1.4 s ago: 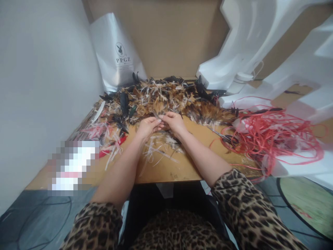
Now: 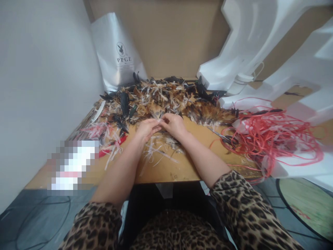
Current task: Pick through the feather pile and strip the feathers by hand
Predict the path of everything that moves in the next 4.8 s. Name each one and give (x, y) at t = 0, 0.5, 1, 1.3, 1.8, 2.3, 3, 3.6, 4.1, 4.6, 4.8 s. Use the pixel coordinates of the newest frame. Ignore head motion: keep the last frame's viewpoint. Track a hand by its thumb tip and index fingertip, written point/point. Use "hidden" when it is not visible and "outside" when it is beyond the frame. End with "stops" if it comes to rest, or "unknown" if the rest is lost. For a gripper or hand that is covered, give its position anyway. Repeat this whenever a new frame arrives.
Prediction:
bunch of brown feathers: (156, 112) (160, 111) (150, 108) (146, 107) (146, 107) (150, 110) (147, 108) (153, 111) (153, 110) (153, 111) (148, 109)
left hand: (161, 121)/(160, 122) (164, 122)/(163, 124) (155, 116)/(155, 118) (151, 114)/(151, 116) (151, 114)/(151, 116) (154, 118)/(153, 119) (150, 116)/(151, 113) (157, 118)/(157, 119) (158, 119)/(158, 120) (156, 118)/(156, 120) (152, 115)/(152, 117)
right hand: (161, 122)/(162, 121) (160, 118)/(163, 121) (163, 113)/(162, 112) (163, 117)/(164, 118) (161, 120)/(161, 121) (163, 123)/(165, 123) (158, 115)/(159, 115) (160, 113)/(163, 115) (158, 115)/(162, 118) (160, 117)/(161, 118) (163, 122)/(163, 123)

